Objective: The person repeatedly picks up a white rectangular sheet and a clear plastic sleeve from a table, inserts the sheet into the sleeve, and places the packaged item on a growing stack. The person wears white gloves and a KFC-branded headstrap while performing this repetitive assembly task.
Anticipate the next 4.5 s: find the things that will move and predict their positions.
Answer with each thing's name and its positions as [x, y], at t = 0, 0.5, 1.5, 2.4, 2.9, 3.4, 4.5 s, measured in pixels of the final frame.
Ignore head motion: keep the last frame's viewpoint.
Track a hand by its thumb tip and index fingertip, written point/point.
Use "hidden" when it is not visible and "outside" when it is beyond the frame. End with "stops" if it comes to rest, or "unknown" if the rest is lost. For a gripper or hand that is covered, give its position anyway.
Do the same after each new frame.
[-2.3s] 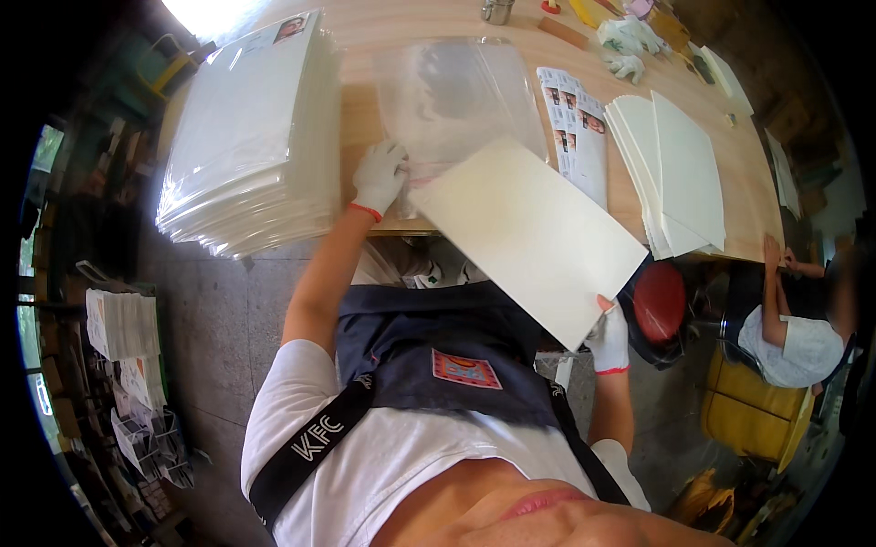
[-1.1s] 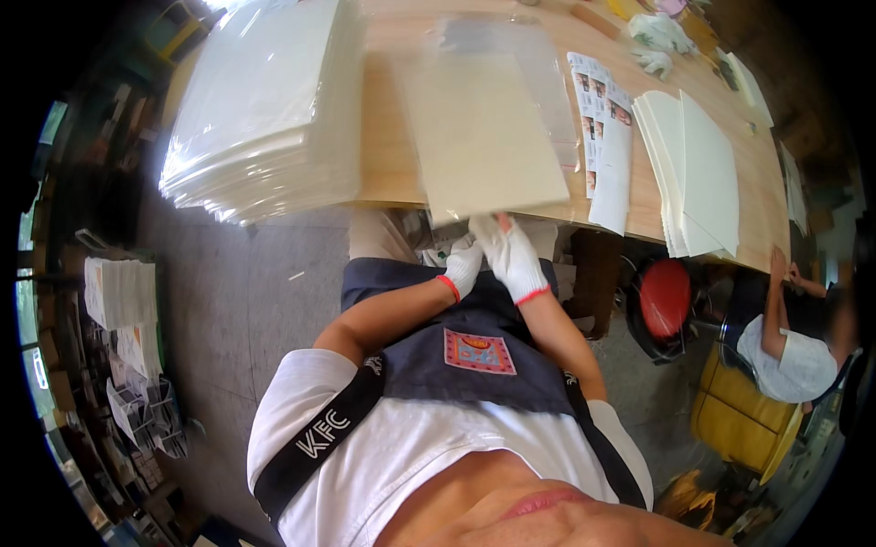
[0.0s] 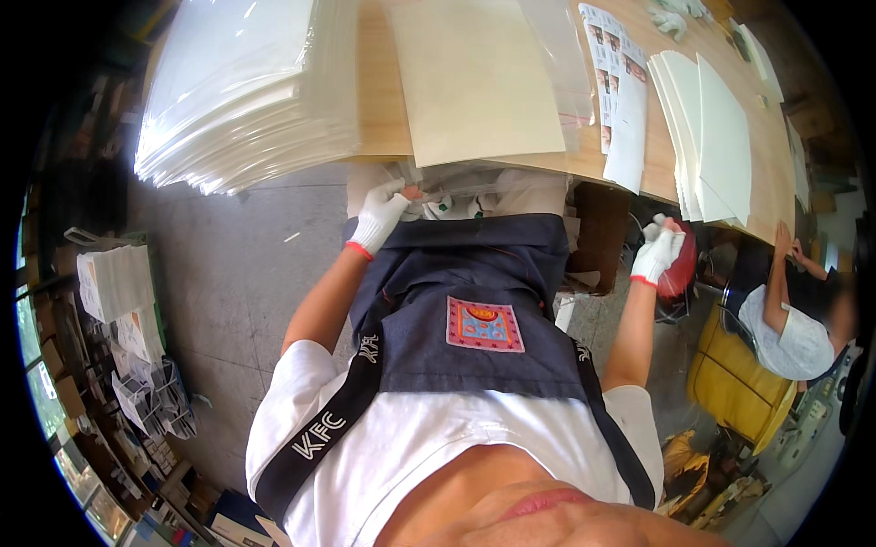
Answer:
white rectangular sheets: [476, 85] [480, 81] [473, 90] [459, 107] stops
clear plastic sleeve: [476, 88] [480, 83] [473, 93] [459, 107] stops
white label backing strip: [627, 123] [627, 123] [627, 123] [627, 123] [641, 120] [619, 183] [666, 277]
printed photo sticker label: [632, 64] [632, 64] [632, 64] [632, 64] [636, 65] [604, 103] [638, 214]
left hand: [412, 185]/[416, 191] [411, 182]/[418, 183] [403, 188]/[409, 197] [391, 177]/[383, 185] [454, 178]/[464, 149] [577, 146]/[579, 150] [632, 229]/[637, 225]
right hand: [669, 219]/[667, 220] [424, 195]/[432, 187] [584, 187]/[578, 184] [538, 170]/[549, 175] [605, 189]/[623, 159] [596, 268]/[600, 253] [687, 224]/[678, 222]

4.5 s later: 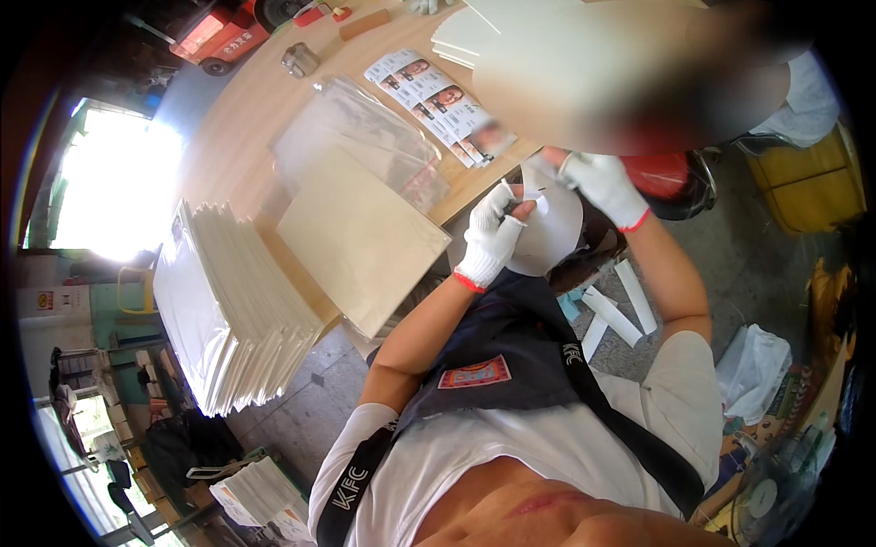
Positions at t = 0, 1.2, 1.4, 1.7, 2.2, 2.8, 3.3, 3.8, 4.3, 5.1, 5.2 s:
white rectangular sheets: [360, 239] [360, 239] [360, 239] [360, 239] [361, 236] [184, 315] [198, 316] stops
clear plastic sleeve: [360, 239] [360, 239] [360, 239] [360, 239] [361, 236] [184, 315] [198, 316] stops
printed photo sticker label: [537, 178] [324, 186] [341, 182] [344, 182] [325, 188] [160, 240] [173, 250] stops
white rectangular sheets: [549, 30] [549, 30] [549, 30] [549, 30] [549, 30] [549, 30] [549, 30] [549, 30] [550, 31] [571, 54] [572, 62]
left hand: [525, 205]/[526, 197] [323, 220]/[308, 209] [338, 198]/[323, 189] [342, 201]/[317, 193] [375, 321]/[352, 318] [186, 400]/[180, 385] [211, 397]/[200, 385] [233, 424]/[223, 425] [350, 365]/[328, 359] [357, 224]/[354, 210] [352, 221]/[349, 208]
right hand: [557, 147]/[554, 154] [345, 167]/[330, 169] [362, 164]/[358, 166] [372, 175]/[362, 169] [459, 228]/[479, 227] [265, 270]/[280, 278] [235, 313]/[217, 285] [486, 101]/[485, 95] [570, 65]/[560, 73] [598, 121]/[595, 129] [599, 140]/[590, 155]

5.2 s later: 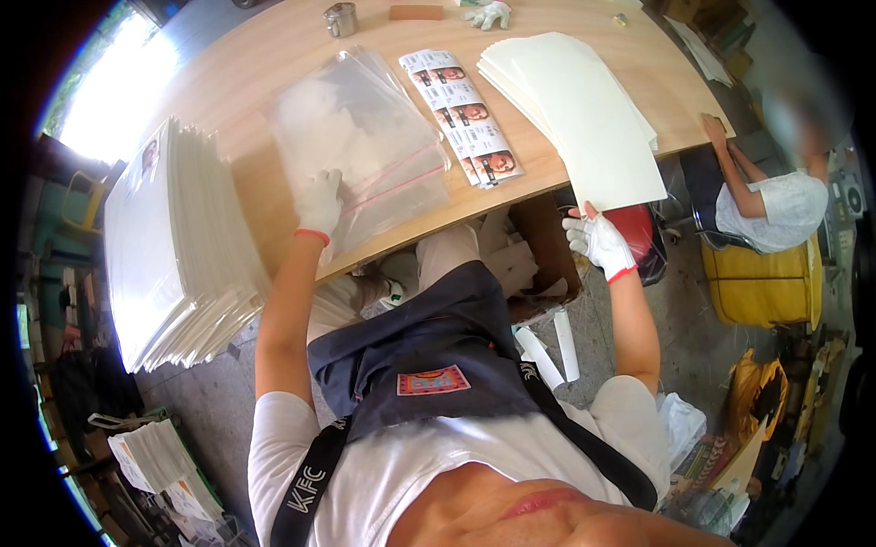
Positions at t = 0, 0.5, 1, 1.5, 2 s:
white rectangular sheets: [597, 126] [606, 118] [441, 118] [413, 140] [473, 211]
left hand: [336, 198]/[338, 184] [333, 202]/[336, 185] [311, 133]/[299, 117] [322, 175]/[312, 158] [355, 165]/[348, 155]
right hand: [594, 200]/[580, 210] [656, 170]/[653, 169] [582, 133]/[584, 111] [514, 145]/[516, 124] [578, 213]/[561, 196]

